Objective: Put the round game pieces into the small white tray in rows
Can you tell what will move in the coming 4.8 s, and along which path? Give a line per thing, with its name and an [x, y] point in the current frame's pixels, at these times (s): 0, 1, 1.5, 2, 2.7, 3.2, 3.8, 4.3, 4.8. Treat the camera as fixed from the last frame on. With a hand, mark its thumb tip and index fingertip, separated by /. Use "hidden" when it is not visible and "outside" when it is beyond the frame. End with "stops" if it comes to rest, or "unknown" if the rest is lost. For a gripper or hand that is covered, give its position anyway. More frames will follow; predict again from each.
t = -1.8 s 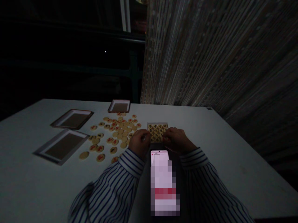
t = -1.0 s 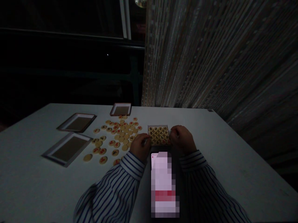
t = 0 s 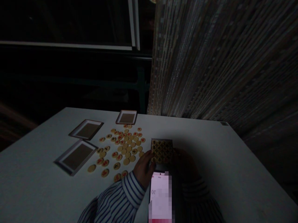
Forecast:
round wooden game piece with red character: [105, 173] [105, 173] [105, 173] [105, 173] [106, 172] [103, 174] [111, 172] [121, 165] [129, 162]
left hand: [153, 163]/[154, 154] [121, 184]/[126, 176] [101, 189]/[102, 179] [102, 188]/[103, 175] [106, 178]/[105, 167] [105, 176]/[103, 168] [112, 176]/[109, 165] [122, 169]/[119, 159] [130, 165]/[128, 156]
right hand: [174, 151]/[170, 150] [166, 153]/[164, 149] [133, 179]/[129, 173] [122, 191]/[113, 180] [122, 186]/[115, 172] [125, 182]/[119, 169] [135, 175]/[131, 161] [153, 164]/[148, 155] [162, 158]/[159, 151]

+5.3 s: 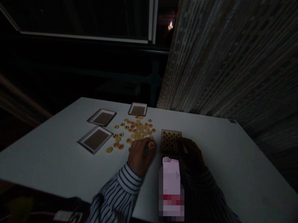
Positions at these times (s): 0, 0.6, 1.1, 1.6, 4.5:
round wooden game piece with red character: [151, 146] [159, 144] [160, 135] hidden hidden
left hand: [152, 148]/[151, 140] [158, 147]/[157, 138] [161, 137]/[158, 129] [166, 139]/[164, 134] [163, 142]/[164, 139]
right hand: [179, 145]/[176, 140] [180, 144]/[177, 140] [181, 144]/[178, 140] [182, 143]/[179, 139] [171, 140]/[167, 140]

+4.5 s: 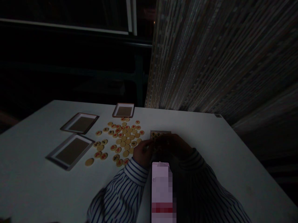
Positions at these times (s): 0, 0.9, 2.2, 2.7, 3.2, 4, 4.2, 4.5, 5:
right hand: [159, 143]/[155, 143] [157, 144]/[154, 141] [158, 146]/[157, 144] [159, 148]/[161, 149] unknown

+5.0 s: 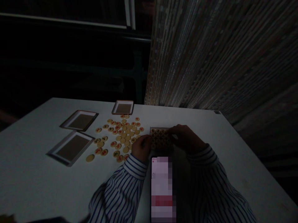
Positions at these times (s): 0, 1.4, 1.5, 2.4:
left hand: [149, 138]/[150, 137] [150, 144]/[150, 142] [149, 145]/[150, 141] [135, 120]/[137, 116]
right hand: [170, 137]/[167, 135] [176, 134]/[171, 130] [176, 133]/[171, 129] [155, 122]/[153, 122]

